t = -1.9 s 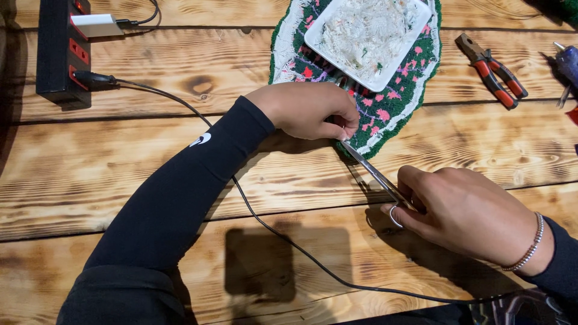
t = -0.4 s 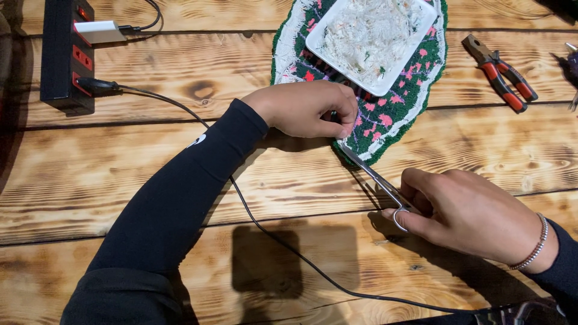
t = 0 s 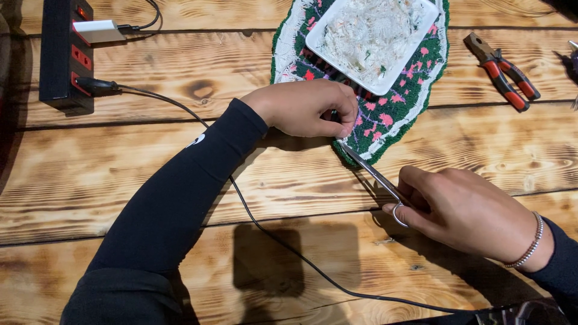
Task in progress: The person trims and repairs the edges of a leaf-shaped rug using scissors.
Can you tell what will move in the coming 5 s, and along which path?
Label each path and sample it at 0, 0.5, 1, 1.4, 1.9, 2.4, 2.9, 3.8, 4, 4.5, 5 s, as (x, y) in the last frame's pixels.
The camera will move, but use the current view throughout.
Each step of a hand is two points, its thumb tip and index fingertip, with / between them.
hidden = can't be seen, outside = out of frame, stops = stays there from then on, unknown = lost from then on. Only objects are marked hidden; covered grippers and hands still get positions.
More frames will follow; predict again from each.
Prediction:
metal scissors: (383, 182) (392, 184) (387, 185) (386, 185) (383, 185) (382, 184) (382, 184) (404, 170) (407, 169) (403, 160) (394, 157)
left hand: (346, 135)/(336, 134) (338, 147)/(341, 141) (346, 141)/(338, 139) (349, 142)/(342, 137) (353, 142)/(340, 137) (352, 141)/(341, 137) (350, 140)/(341, 135) (379, 60)/(373, 62) (390, 48)/(387, 45) (326, 152)/(324, 140) (332, 175)/(332, 162)
right hand: (389, 214)/(407, 196) (405, 224)/(438, 213) (398, 222)/(420, 202) (397, 222)/(417, 203) (386, 223)/(415, 211) (387, 220)/(413, 208) (382, 218)/(411, 208) (405, 211)/(437, 206) (414, 208)/(441, 201) (422, 198)/(444, 190) (414, 190)/(426, 181)

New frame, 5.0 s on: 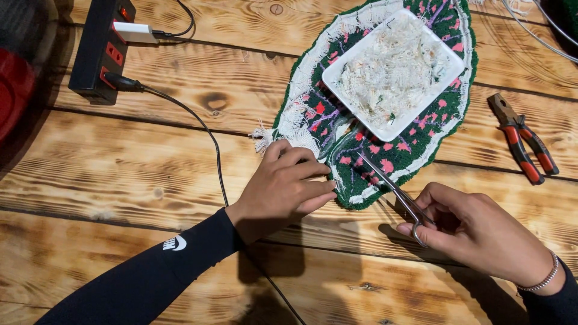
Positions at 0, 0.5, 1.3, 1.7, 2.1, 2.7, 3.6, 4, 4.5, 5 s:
metal scissors: (397, 192) (395, 196) (378, 211) (369, 220) (369, 224) (367, 226) (362, 229) stops
left hand: (331, 197)/(334, 185) (331, 178)/(320, 174) (327, 181)/(326, 183) (324, 181)/(323, 184) (323, 180)/(322, 183) stops
right hand: (410, 229)/(425, 222) (405, 233)/(423, 226) (400, 233)/(395, 249) (387, 237)/(391, 259) (384, 244)/(390, 264) (381, 247)/(382, 265) (369, 255)/(375, 266) (365, 254)/(370, 264) (361, 252)/(368, 263) (366, 252)/(369, 264)

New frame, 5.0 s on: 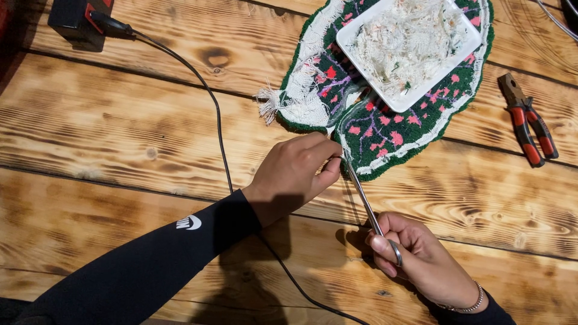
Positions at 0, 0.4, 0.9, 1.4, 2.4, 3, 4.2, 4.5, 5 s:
right hand: (374, 237)/(376, 248) (380, 239)/(380, 252) (378, 236)/(378, 249) (377, 235)/(380, 247) (368, 234)/(374, 248) (364, 234)/(370, 246) (364, 236)/(369, 248) (362, 234)/(366, 246) (358, 233)/(364, 245)

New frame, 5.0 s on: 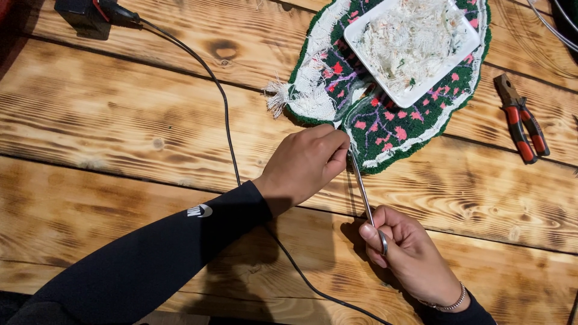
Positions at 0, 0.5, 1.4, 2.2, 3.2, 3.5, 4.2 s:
left hand: (342, 153)/(339, 151) (342, 154)/(340, 150) (343, 152)/(343, 144) (342, 152)/(344, 142) (344, 151)/(344, 145) (342, 151)/(344, 143) (343, 151)/(344, 137)

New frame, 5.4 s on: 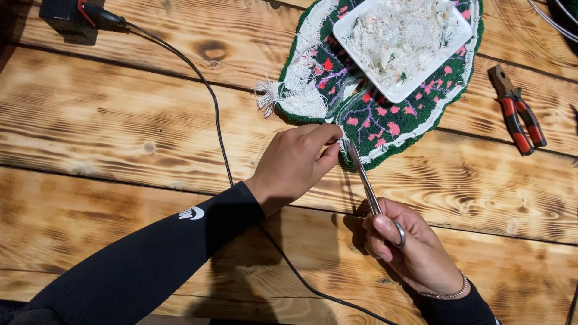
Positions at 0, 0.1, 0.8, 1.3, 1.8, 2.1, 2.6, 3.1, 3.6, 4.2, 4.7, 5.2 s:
metal scissors: (370, 194) (372, 194) (399, 186) (415, 188) (419, 185) (426, 185) (450, 186) (457, 173) (463, 163) (350, 186) (352, 191) (423, 169)
left hand: (336, 149)/(338, 136) (337, 147)/(337, 138) (382, 76)/(379, 72) (367, 98)/(364, 97) (353, 154)/(341, 168) (367, 128)/(354, 141) (375, 123)/(377, 116) (353, 151)/(346, 144) (342, 147)/(349, 138) (352, 146)/(360, 135) (353, 149)/(359, 136) (351, 148)/(355, 141)
right hand: (377, 217)/(368, 226) (379, 217)/(368, 226) (412, 205)/(402, 222) (425, 211)/(413, 224) (429, 210)/(417, 223) (434, 207)/(421, 221) (439, 220)/(452, 216) (450, 208)/(466, 203) (456, 204)/(465, 190) (375, 179)/(383, 159) (370, 176)/(382, 161) (406, 192)/(428, 160)

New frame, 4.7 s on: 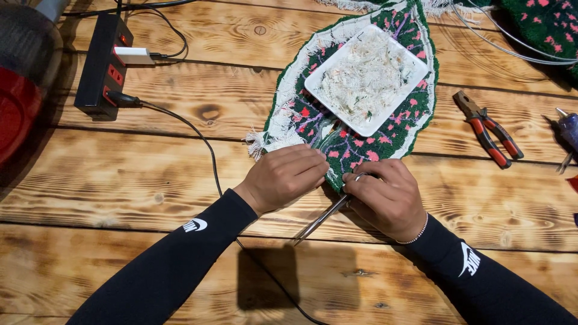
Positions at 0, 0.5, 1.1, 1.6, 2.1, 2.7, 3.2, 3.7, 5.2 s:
metal scissors: (327, 213) (386, 186) (436, 106) (434, 74) (465, 49) (440, 44) (433, 69) (393, 93) (386, 63)
white tray of yarn scraps: (366, 79) (366, 79) (366, 79) (369, 79) (397, 48) (379, 42) (373, 45) stops
green leaf-shaped rug with white border: (354, 102) (354, 102) (354, 102) (354, 102) (354, 102) (354, 102) (354, 102) (354, 102) (331, 107)
left hand: (324, 177)/(325, 166) (323, 177)/(324, 171) (320, 179)/(324, 172) (325, 185)/(337, 177) (324, 184)/(334, 177) (328, 180)/(338, 167) (298, 141)/(300, 141) (271, 135)/(270, 124) (298, 152)/(283, 121)
right hand: (342, 198)/(347, 185) (376, 209)/(388, 178) (409, 132)/(420, 137) (400, 101)/(407, 102) (425, 72)/(437, 72) (404, 63)/(414, 63) (410, 94)/(416, 100) (390, 132)/(393, 128) (385, 92)/(399, 74)

